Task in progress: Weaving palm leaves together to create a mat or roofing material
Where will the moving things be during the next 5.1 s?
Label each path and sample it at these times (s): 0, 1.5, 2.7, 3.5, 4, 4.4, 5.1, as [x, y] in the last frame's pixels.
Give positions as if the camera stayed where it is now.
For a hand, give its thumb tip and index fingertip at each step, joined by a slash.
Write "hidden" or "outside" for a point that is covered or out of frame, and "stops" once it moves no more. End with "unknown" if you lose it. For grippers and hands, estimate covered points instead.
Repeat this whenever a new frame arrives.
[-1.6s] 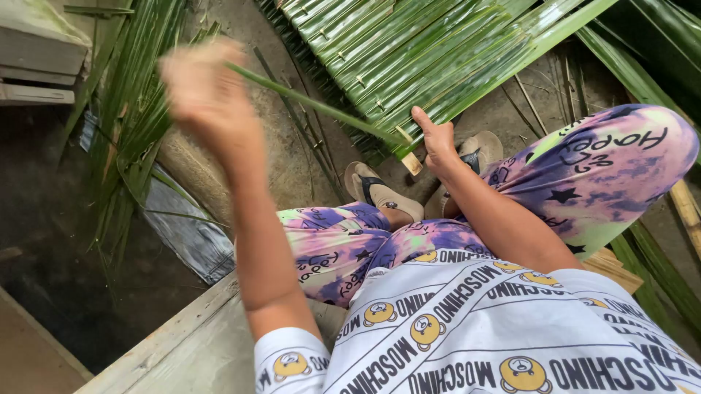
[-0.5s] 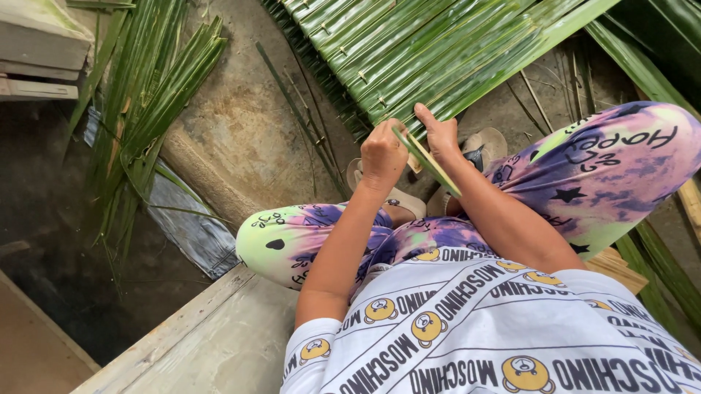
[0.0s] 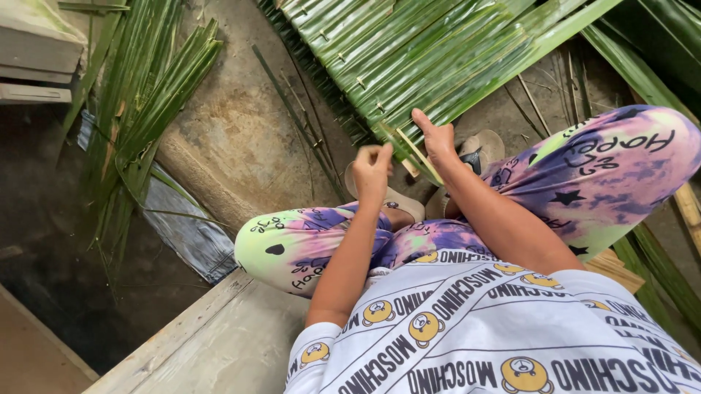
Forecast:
woven palm leaf panel: [400, 55] [351, 82] [351, 82] [351, 82] [351, 82] [351, 82] [366, 74]
thin stitching strip: [416, 155] [384, 171] [384, 154] [384, 154] [384, 154] [384, 154] [386, 141]
long green palm leaf: hidden outside [593, 149] [389, 178] [405, 139] stops
left hand: [390, 147]/[385, 152] [423, 193]/[430, 190] [475, 204]/[458, 147] [279, 214]/[274, 204] [371, 174]/[363, 162] [371, 164]/[368, 154] [376, 158]/[371, 147]
right hand: [411, 109]/[422, 117] [652, 35]/[655, 29] unknown

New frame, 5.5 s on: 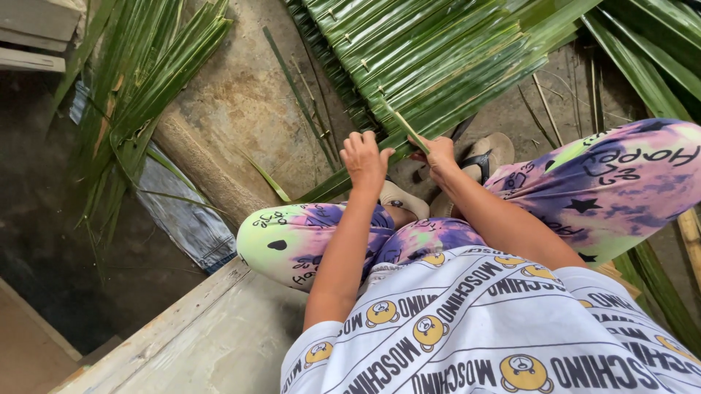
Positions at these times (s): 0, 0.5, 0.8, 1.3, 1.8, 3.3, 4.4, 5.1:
woven palm leaf panel: [416, 55] [413, 56] [420, 50] [402, 51] [391, 57] [393, 63] stops
thin stitching strip: [410, 130] [411, 116] [415, 115] [385, 137] stops
long green palm leaf: [422, 134] [433, 125] [439, 118] [473, 91] [483, 97] [493, 107] [485, 100] [480, 96]
left hand: [395, 153]/[375, 138] [405, 137]/[388, 137] [409, 126]/[406, 133] [404, 124]/[400, 126] [398, 132]/[394, 129] [401, 153]/[391, 146] [397, 158]/[387, 157] [400, 155]/[389, 148]
right hand: [411, 135]/[420, 142] [412, 129]/[421, 135] [413, 130]/[423, 139] [470, 85]/[491, 91] [437, 106]/[447, 114] [438, 116]/[443, 134] [435, 116]/[444, 127] [435, 115]/[444, 123]

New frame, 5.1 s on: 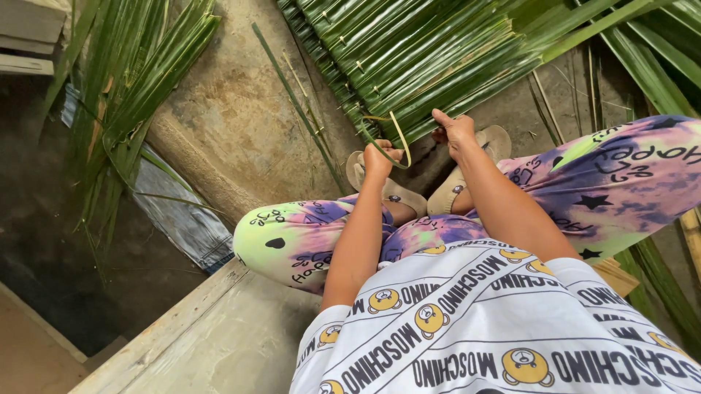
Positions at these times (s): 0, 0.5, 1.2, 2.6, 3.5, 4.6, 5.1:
woven palm leaf panel: [400, 57] [399, 46] [398, 30] [395, 24] [404, 29] [413, 28] [415, 28]
thin stitching strip: [402, 147] [402, 147] [402, 147] [401, 108] [393, 81] stops
long green palm leaf: [482, 90] [479, 86] [479, 77] stops
left hand: [401, 151]/[390, 144] [391, 124]/[389, 131] [400, 116]/[385, 123] [393, 106]/[387, 102] [370, 119]/[368, 118] [414, 144]/[405, 139] [396, 163]/[395, 155]
right hand: [437, 110]/[446, 118] [443, 102]/[449, 110] [430, 90]/[439, 106] [411, 100]/[427, 107] [417, 93]/[435, 107] [419, 78]/[437, 96] [424, 81]/[436, 96]

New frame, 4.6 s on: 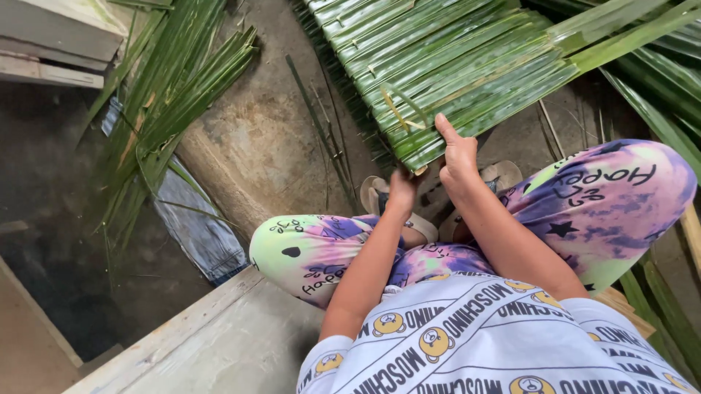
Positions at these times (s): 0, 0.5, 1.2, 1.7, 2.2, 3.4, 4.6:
thin stitching strip: [406, 112] [406, 112] [412, 107] [409, 106] [406, 117] [417, 75] [447, 186]
left hand: [424, 172]/[415, 167] [406, 190]/[404, 182] [411, 169]/[417, 168] [419, 163]/[419, 164] [422, 163]/[420, 162] [413, 145]/[427, 137] [400, 146]/[396, 136]
right hand: [430, 112]/[448, 128] [436, 114]/[447, 128] [437, 113]/[450, 127] [437, 116]/[449, 127] [435, 119]/[446, 130] [425, 135]/[429, 137] [425, 128]/[434, 145]

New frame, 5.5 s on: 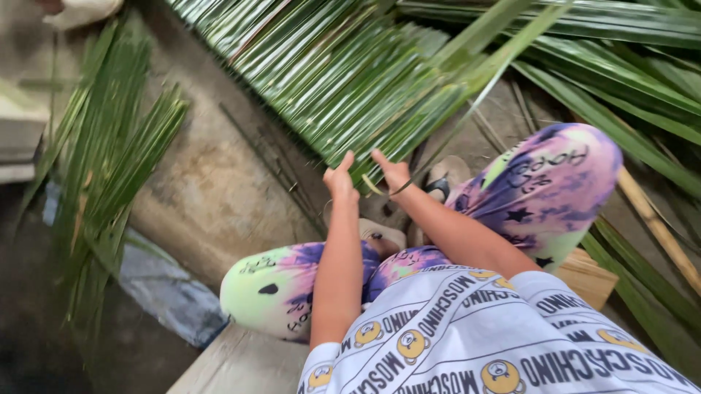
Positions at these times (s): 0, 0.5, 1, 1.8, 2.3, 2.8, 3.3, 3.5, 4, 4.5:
woven palm leaf panel: [329, 71] [301, 43] [336, 95] stops
thin stitching strip: [407, 184] [407, 184] [407, 184] [407, 184] [407, 184] [381, 178] [359, 174] [351, 172] [311, 130] [311, 130]
long green palm leaf: [427, 123] [407, 130] [407, 130] [407, 130] [407, 130] [407, 130] [407, 130] [407, 130] [407, 130] hidden
long green palm leaf: hidden outside hidden hidden [439, 54] outside [390, 166] [422, 199] [389, 175] [390, 148]
left hand: [350, 154]/[341, 158] [341, 164]/[323, 162] [275, 174]/[267, 165] [288, 161]/[282, 153] [364, 186]/[334, 115] [52, 248]/outside [366, 215]/[352, 170] [423, 210]/[416, 187] [371, 193]/[361, 185] [365, 179]/[353, 175]
right hand: [372, 155]/[383, 162] [564, 53]/[556, 42] [596, 81]/[630, 53] unknown

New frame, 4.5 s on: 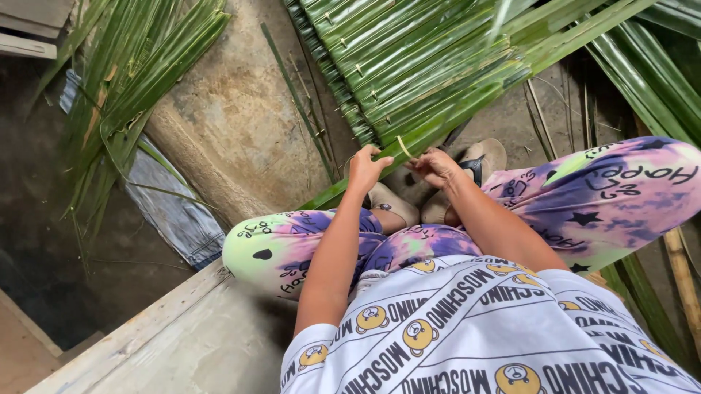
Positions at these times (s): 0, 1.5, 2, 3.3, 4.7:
woven palm leaf panel: [411, 57] [411, 57] [411, 57] [397, 76] [407, 74]
thin stitching strip: [404, 147] [404, 147] [404, 147] [413, 107] [436, 87]
long green palm leaf: [427, 134] [427, 134] [431, 136] [436, 126] [437, 116]
left hand: [393, 160]/[381, 153] [387, 162]/[369, 153] [382, 151]/[369, 148] [380, 164]/[370, 149] [395, 162]/[367, 154]
right hand: [414, 166]/[412, 150] [407, 138]/[407, 147] [404, 145]/[408, 150] [405, 137]/[407, 150] [406, 129]/[416, 135]

